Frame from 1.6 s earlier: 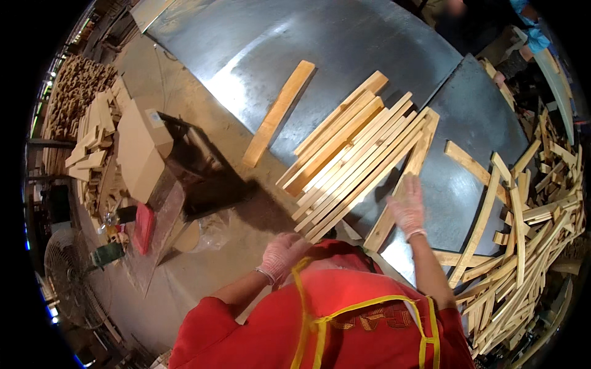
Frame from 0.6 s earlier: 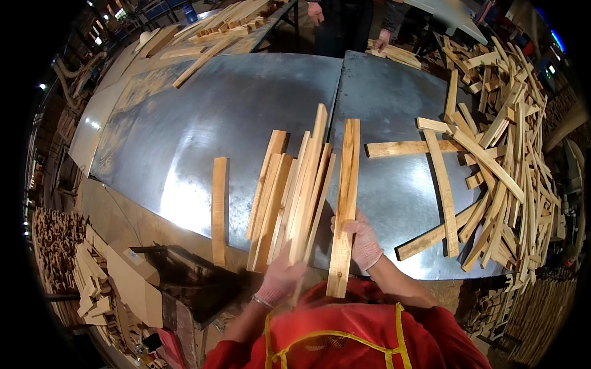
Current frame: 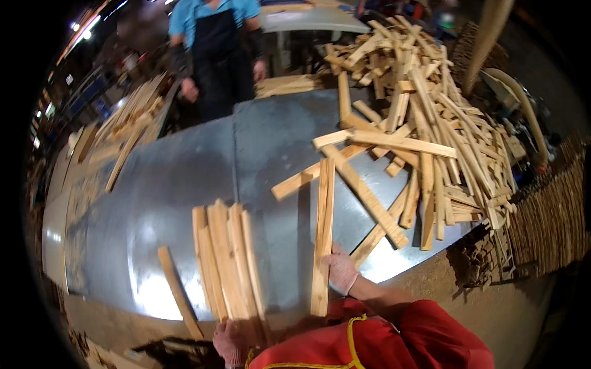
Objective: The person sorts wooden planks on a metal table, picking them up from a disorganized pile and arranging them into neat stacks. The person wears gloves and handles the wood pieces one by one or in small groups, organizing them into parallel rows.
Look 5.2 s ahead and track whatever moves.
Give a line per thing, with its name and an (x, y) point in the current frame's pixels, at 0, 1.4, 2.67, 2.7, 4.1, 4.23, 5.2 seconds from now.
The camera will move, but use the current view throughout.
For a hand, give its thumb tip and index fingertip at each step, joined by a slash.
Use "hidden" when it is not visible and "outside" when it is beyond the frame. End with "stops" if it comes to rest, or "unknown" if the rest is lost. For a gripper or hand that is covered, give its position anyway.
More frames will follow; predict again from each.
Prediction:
stack of wooden slats: (228, 263) (220, 265) (192, 171) stops
pale curved wooden plank: (403, 143) (403, 143) (419, 161) (422, 161) (417, 173) stops
bundle of pale wooden slats: hidden hidden hidden hidden (462, 165) (457, 170) (371, 207)
left hand: (239, 332)/(233, 323) (263, 315)/(246, 302) (366, 284)/(362, 271) (364, 285)/(360, 271) (416, 219)/(408, 201) (435, 204)/(419, 192) (372, 269)/(354, 256)
right hand: (320, 262)/(314, 241) (372, 246)/(371, 231) (426, 205)/(431, 191) (427, 206)/(430, 194) (467, 186)/(466, 178) (458, 191)/(459, 180) (372, 229)/(370, 219)

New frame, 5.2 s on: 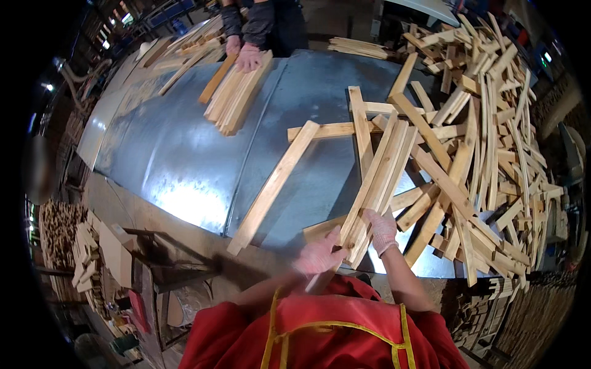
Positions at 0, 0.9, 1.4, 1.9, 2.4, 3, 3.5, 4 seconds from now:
bundle of pale wooden slats: (379, 189) (308, 168) (261, 165) (255, 180) (254, 174) (248, 176) (246, 176) (230, 167)
wooden plank: hidden (347, 171) (362, 169) (257, 179) hidden hidden hidden hidden
pale wooden plank: hidden (355, 205) (355, 205) (355, 205) (353, 220) (240, 177) hidden hidden
left hand: (344, 250)/(336, 228) (313, 225)/(291, 197) (260, 220)/(244, 195) (243, 221)/(230, 204) (245, 230)/(231, 202) (234, 222)/(219, 204) (233, 225)/(219, 205) (222, 200)/(224, 196)
right hand: (368, 211)/(375, 202) (328, 190)/(337, 176) (352, 180)/(361, 153) (257, 203)/(266, 177) (359, 217)/(379, 200) (248, 200)/(259, 188) (251, 121)/(256, 117) (234, 233)/(232, 226)

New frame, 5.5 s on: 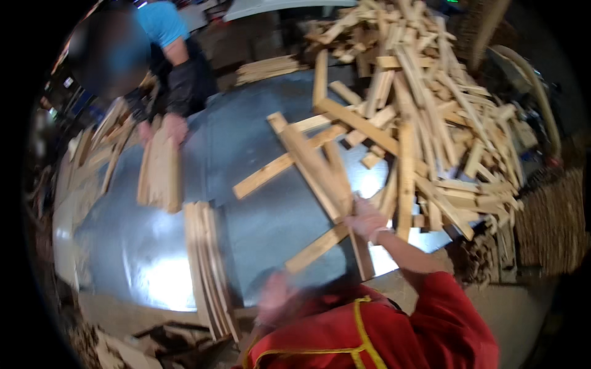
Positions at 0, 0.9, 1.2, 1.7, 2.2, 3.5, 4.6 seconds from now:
flat wooden plank: (331, 238) (331, 238) (331, 238) (331, 238) (331, 238) (261, 246) hidden
bundle of pale wooden slats: (210, 268) (207, 253) (212, 259) (208, 249) (210, 257) (214, 273) (214, 273)
curved wooden plank: (302, 166) (302, 166) (302, 166) (291, 164) (218, 258) hidden hidden
brownish wooden plank: (349, 208) (222, 242) (215, 244) hidden hidden hidden hidden
long curved wooden plank: (406, 175) (406, 175) (406, 175) (406, 175) (406, 175) (328, 194) hidden
left hand: (297, 290)/(281, 273) (201, 294)/(195, 290) (200, 290)/(197, 287) (220, 289)/(205, 285) (217, 289)/(201, 284) (291, 295)/(280, 285) (265, 293)/(243, 278)
right hand: (346, 216)/(355, 201) (234, 297)/(243, 292) (229, 304)/(233, 295) (309, 207)/(313, 192) (255, 330)/(255, 324) (341, 210)/(339, 194) (376, 200)/(361, 188)

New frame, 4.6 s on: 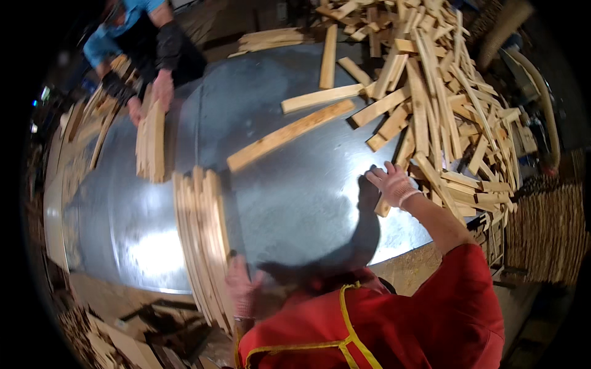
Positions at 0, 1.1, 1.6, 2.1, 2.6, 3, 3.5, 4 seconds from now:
narrow wooden plank: (397, 171) (315, 208) (218, 246) hidden hidden hidden hidden hidden
wooden plank: hidden (365, 199) (230, 239) hidden hidden hidden hidden hidden
bunch of long wooden planks: (432, 101) (432, 101) (432, 101) (436, 102) (425, 101) (411, 108) (291, 211) (313, 221)
left hand: (261, 273)/(239, 256) (294, 282)/(293, 266) (268, 295)/(250, 282) (339, 245)/(326, 222) (402, 132)/(405, 136) (389, 135)/(383, 137) (304, 266)/(287, 244) (257, 271)/(234, 256)
right hand: (384, 188)/(370, 173) (367, 180)/(362, 185) (231, 260)/(232, 240) (429, 116)/(434, 111) (439, 109)/(431, 113) (404, 134)/(387, 133) (333, 224)/(339, 206) (321, 215)/(326, 186)

